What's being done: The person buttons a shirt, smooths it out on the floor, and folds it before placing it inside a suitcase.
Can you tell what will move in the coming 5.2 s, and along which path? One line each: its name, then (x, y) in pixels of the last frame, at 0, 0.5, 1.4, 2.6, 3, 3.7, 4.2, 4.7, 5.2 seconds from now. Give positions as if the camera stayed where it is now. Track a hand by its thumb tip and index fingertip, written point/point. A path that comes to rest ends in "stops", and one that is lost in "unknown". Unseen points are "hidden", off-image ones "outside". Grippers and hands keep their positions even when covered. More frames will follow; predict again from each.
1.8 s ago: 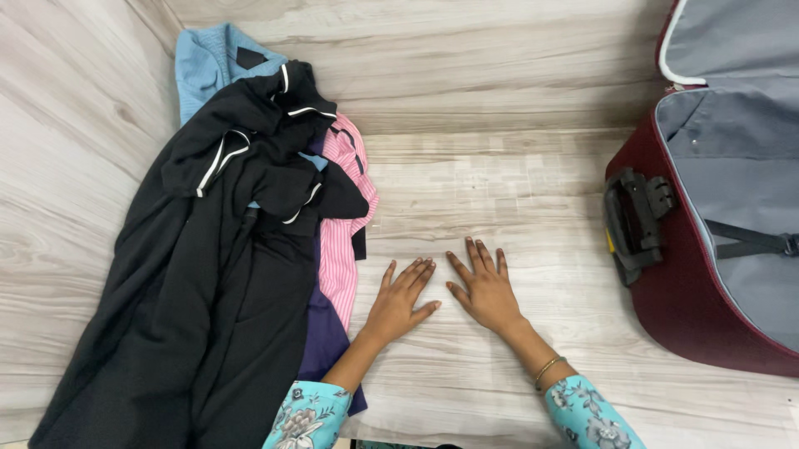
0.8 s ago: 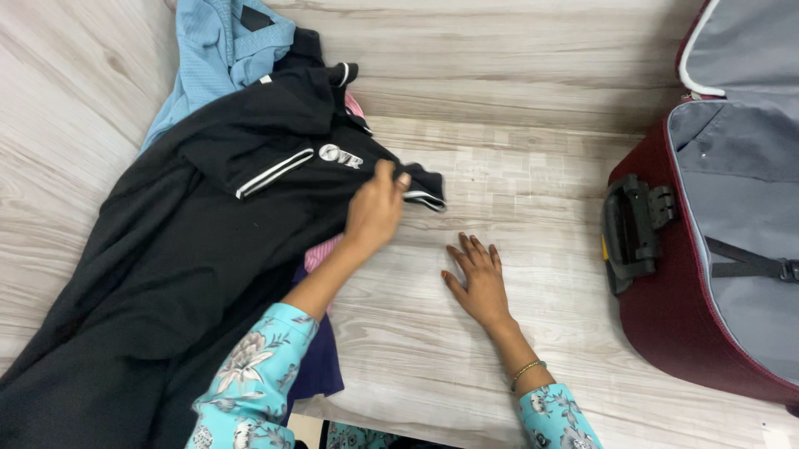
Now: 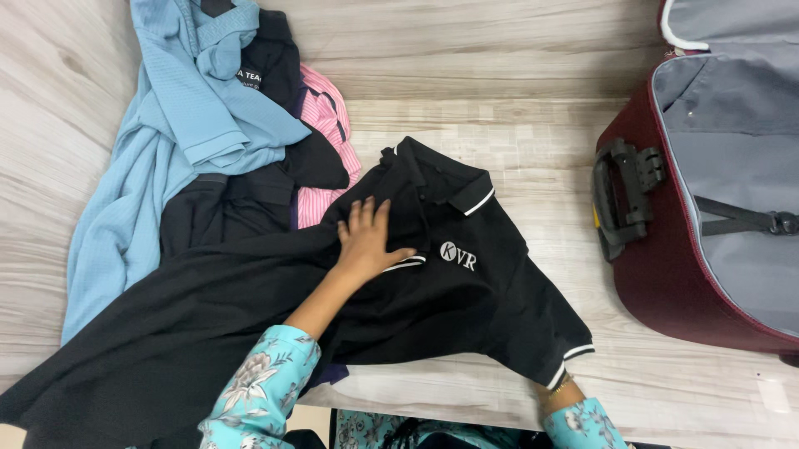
black polo shirt with white trim: (331, 293) (339, 308) (488, 235) (485, 338) (498, 339) (500, 350) (612, 334) (494, 314) (491, 322)
left hand: (410, 255)/(387, 203) (379, 228)/(371, 228) (343, 136)/(304, 119) (432, 216)/(429, 188) (415, 273)/(407, 249) (445, 222)/(455, 198) (422, 153)/(427, 111) (419, 248)/(411, 209) (424, 292)/(415, 261)
right hand: (474, 356)/(481, 324) (511, 304)/(503, 298) (584, 132)/(616, 113) (517, 235)/(531, 197) (524, 289)/(528, 258) (552, 308)/(535, 269) (642, 204)/(680, 169) (513, 243)/(529, 214) (520, 274)/(529, 250)

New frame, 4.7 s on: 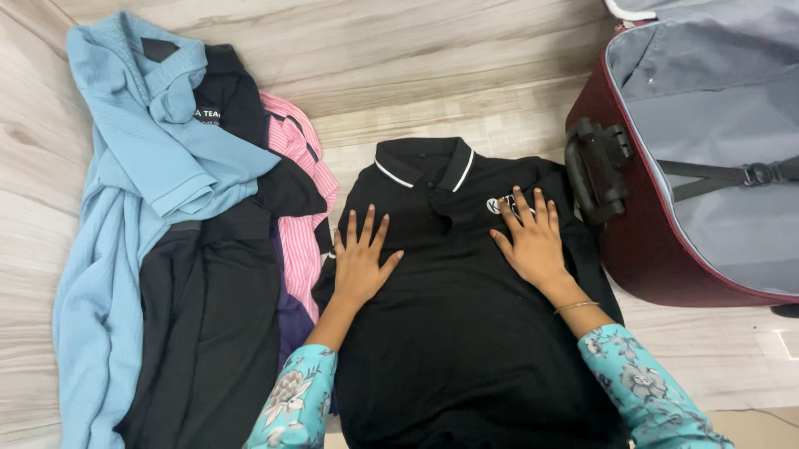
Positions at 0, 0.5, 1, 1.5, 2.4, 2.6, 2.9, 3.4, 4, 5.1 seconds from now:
black polo shirt with white trim: (462, 318) (472, 333) (474, 327) (461, 318) (461, 297) (460, 300) (459, 303) stops
left hand: (400, 249)/(385, 211) (411, 292)/(397, 263) (413, 209)/(416, 206) (437, 192)/(419, 163) (443, 209)/(440, 213) (441, 211)/(435, 214) (442, 211)/(439, 214) (437, 210)/(437, 212) (440, 220)/(435, 210) (444, 216)/(425, 200)
right hand: (493, 228)/(503, 195) (502, 258)/(507, 233) (456, 205)/(463, 205) (468, 187)/(466, 181) (447, 209)/(459, 214) (454, 205)/(460, 211) (455, 208)/(459, 215) (454, 210)/(446, 211) (449, 219)/(452, 214) (449, 187)/(457, 177)

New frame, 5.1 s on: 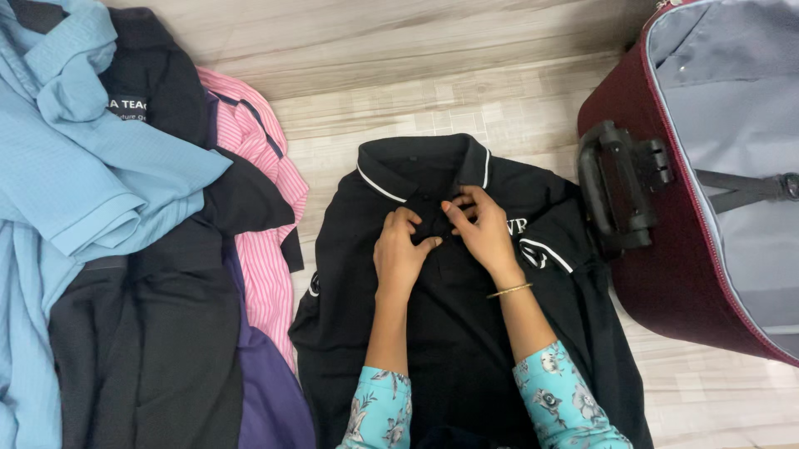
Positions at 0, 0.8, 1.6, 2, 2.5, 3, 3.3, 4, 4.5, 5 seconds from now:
left hand: (439, 241)/(418, 222) (419, 213)/(416, 210) (426, 210)/(422, 207) (427, 210)/(427, 206) (425, 211)/(426, 208) (440, 211)/(457, 191) (432, 214)/(438, 199) (438, 218)/(443, 192) (445, 221)/(437, 200) (442, 218)/(437, 199)
right hand: (446, 208)/(455, 195) (437, 216)/(439, 213) (442, 206)/(450, 202) (441, 214)/(442, 204) (433, 220)/(439, 207) (437, 218)/(440, 207) (437, 215)/(440, 206) (448, 211)/(446, 197) (453, 210)/(448, 203) (448, 212)/(443, 204)

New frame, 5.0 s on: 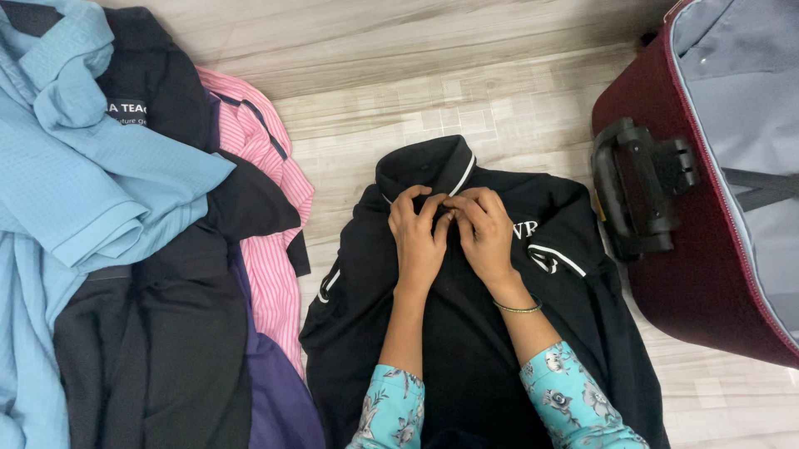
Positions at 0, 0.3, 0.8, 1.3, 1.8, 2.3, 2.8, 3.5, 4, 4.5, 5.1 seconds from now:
black polo shirt with white trim: (472, 349) (467, 350) (483, 355) (499, 376) (496, 390) (477, 394) (475, 389) (473, 389) (660, 269) outside (466, 307)
open maroon suitcase: (712, 175) (712, 175) (712, 175) outside outside outside stops
left hand: (449, 215)/(444, 196) (444, 218)/(445, 204) (449, 221)/(436, 186) (447, 226)/(438, 198) (428, 234)/(424, 218) (409, 242)/(407, 228) (390, 247)/(393, 231) (386, 246)/(381, 205) outside outside (370, 181)/(356, 150)
right hand: (455, 209)/(450, 201) (461, 211)/(452, 210) (490, 199)/(492, 180) (608, 207)/(639, 164) (672, 189)/(707, 155) (629, 211)/(651, 180) (513, 234)/(542, 208) (606, 276)/(636, 219) outside outside (530, 362)/(523, 307)

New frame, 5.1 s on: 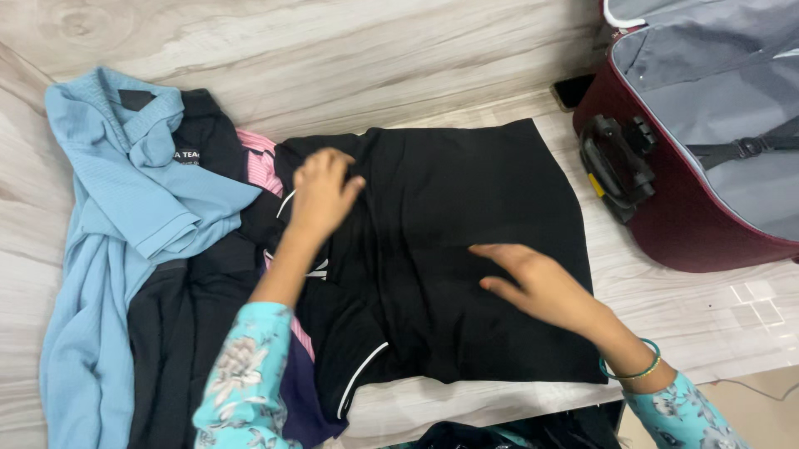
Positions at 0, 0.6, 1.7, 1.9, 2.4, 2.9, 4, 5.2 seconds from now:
black polo shirt with white trim: (437, 256) (426, 263) (454, 308) (458, 301) (443, 268) (436, 271) (440, 282) (452, 241)
left hand: (360, 185)/(348, 163) (391, 283)/(371, 247) (427, 337)/(407, 300) (431, 317)/(416, 281) (373, 231)/(353, 210) (370, 221)/(353, 199) (372, 239)/(356, 216) (414, 272)/(399, 234)
right hand: (488, 287)/(477, 250) (501, 248)/(505, 219) (528, 175)/(523, 161) (504, 200)/(511, 158) (502, 195)/(514, 167) (493, 210)/(521, 179) (475, 194)/(503, 163) (537, 260)/(553, 226)

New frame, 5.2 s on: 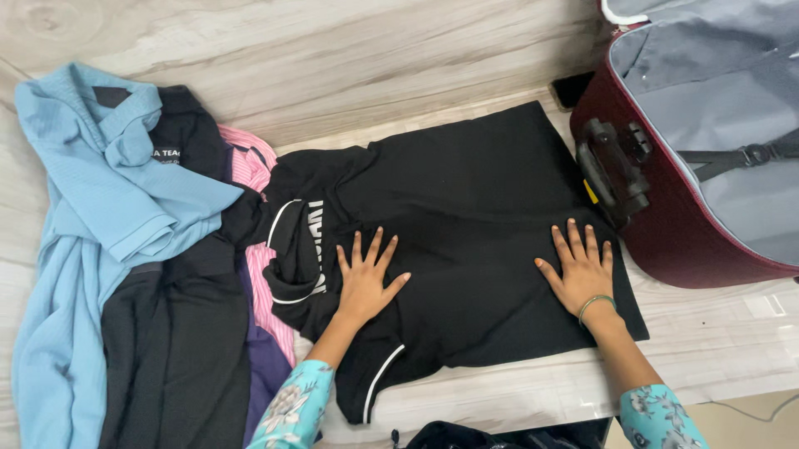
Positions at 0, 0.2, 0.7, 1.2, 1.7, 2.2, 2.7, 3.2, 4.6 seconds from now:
black polo shirt with white trim: (449, 243) (461, 255) (450, 271) (430, 275) (430, 275) (430, 268) (426, 248) (434, 252) (412, 238)
left hand: (410, 277)/(394, 237) (417, 292)/(403, 252) (316, 280)/(303, 266) (290, 274)/(284, 244) (290, 274)/(272, 250) (381, 388)/(388, 361) (209, 314)/(213, 315) (165, 315)/(168, 313) (407, 351)/(405, 309)
right hand: (538, 264)/(555, 229) (550, 280)/(566, 244) (479, 296)/(491, 256) (470, 296)/(479, 255) (518, 284)/(535, 248) (558, 319)/(570, 313) (556, 376)/(550, 330) (659, 339)/(654, 329) (515, 279)/(516, 245)

